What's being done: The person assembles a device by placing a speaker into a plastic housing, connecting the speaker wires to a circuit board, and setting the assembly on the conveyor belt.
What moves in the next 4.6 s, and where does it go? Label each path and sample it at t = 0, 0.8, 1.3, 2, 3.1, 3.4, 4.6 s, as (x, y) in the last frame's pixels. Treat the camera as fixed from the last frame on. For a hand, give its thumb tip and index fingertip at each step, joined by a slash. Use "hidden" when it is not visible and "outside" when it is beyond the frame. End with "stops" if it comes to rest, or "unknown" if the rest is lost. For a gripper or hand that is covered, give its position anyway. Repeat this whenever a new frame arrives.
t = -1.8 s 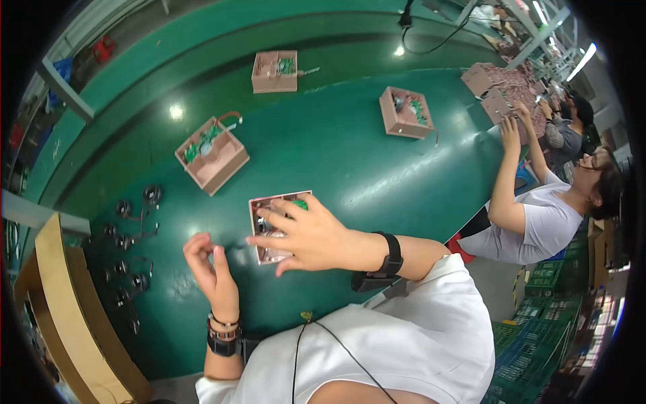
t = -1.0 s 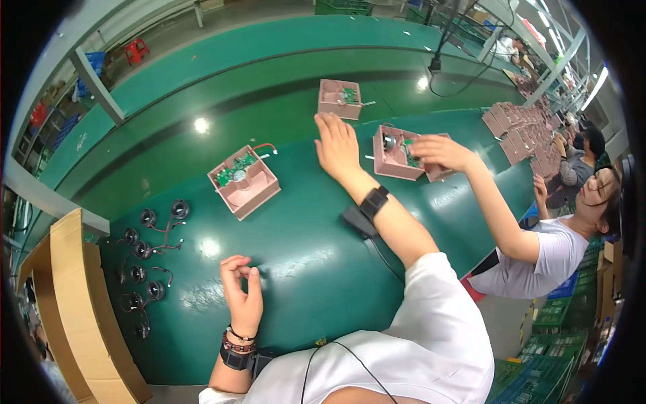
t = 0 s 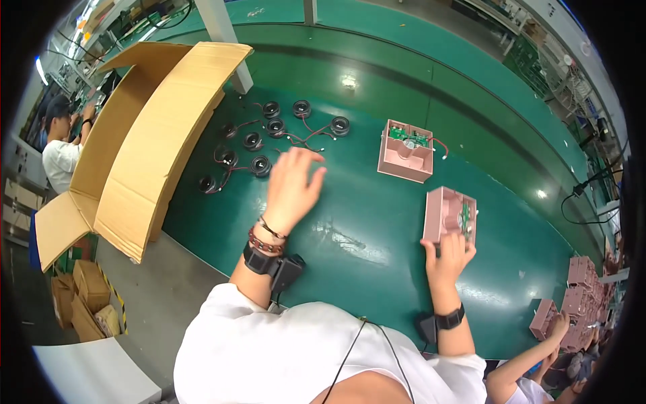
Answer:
pink plastic housing with circuit board: (450, 217) (384, 259) (384, 259) (384, 259) (385, 264) stops
round black speaker with red and black wires: (340, 126) (357, 108) (384, 265) (379, 248) (375, 250) (373, 249) (370, 250)
left hand: (320, 173)/(319, 161) (366, 114)/(360, 96) (380, 234)/(390, 248) (354, 281)/(354, 260) (349, 293)/(352, 290) (347, 295)/(352, 291) (354, 297)/(358, 286)
right hand: (423, 240)/(438, 240) (405, 291)/(405, 293) (374, 281)/(382, 257) (377, 267)/(385, 236) (373, 265)/(380, 244) (373, 265)/(379, 243) (376, 260)/(380, 243)

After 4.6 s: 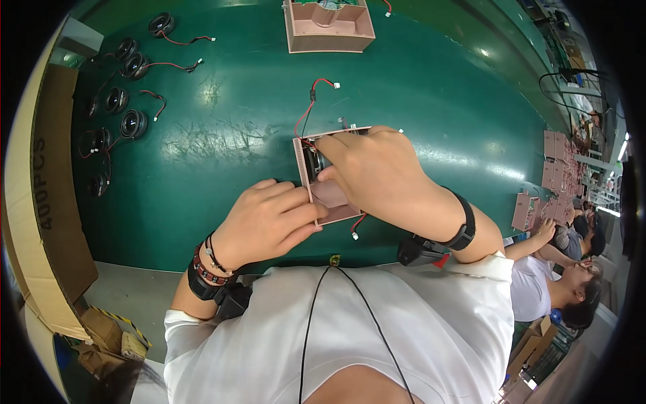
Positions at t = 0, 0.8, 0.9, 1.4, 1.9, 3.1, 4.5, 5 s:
round black speaker with red and black wires: (316, 164) (316, 160) (317, 159) (329, 166) (331, 164) (317, 156) stops
left hand: (318, 229)/(318, 214) (305, 202)/(313, 169) (307, 196)/(315, 165) (335, 123)/(339, 110) (332, 123)/(335, 117) (329, 183)/(322, 181) (304, 148)/(301, 135) (298, 140)/(297, 122)
right hand: (329, 172)/(327, 147) (309, 81)/(323, 90) (306, 88)/(317, 95) (352, 130)/(355, 124) (358, 119)/(369, 115) (344, 126)/(349, 118) (349, 123)/(355, 117) (347, 116)/(351, 112)

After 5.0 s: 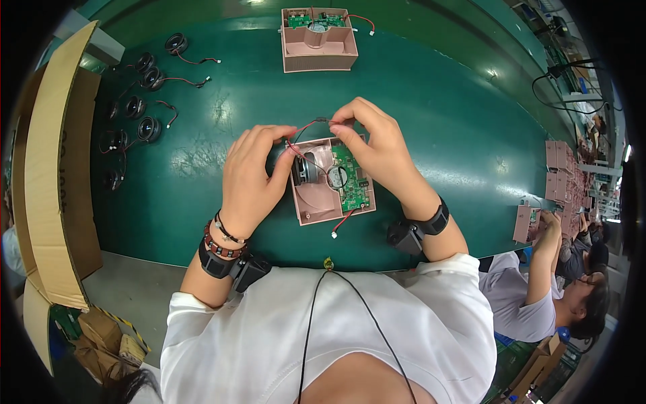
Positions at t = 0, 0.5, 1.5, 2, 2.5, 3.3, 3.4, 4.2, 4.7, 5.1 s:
right hand: (334, 128)/(337, 124) (334, 130)/(340, 127) (349, 134)/(352, 131) (356, 120)/(357, 119) (348, 137)/(349, 134) (342, 144)/(345, 140) stops

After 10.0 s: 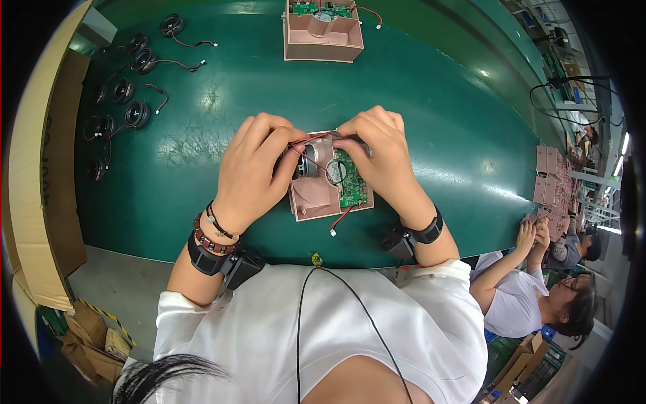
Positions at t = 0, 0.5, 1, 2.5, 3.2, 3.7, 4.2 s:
right hand: (336, 142)/(342, 134) (336, 143)/(346, 137) (336, 143)/(344, 136) (356, 114)/(356, 115) (337, 140)/(336, 134) (335, 145)/(340, 140) (336, 146)/(344, 141)

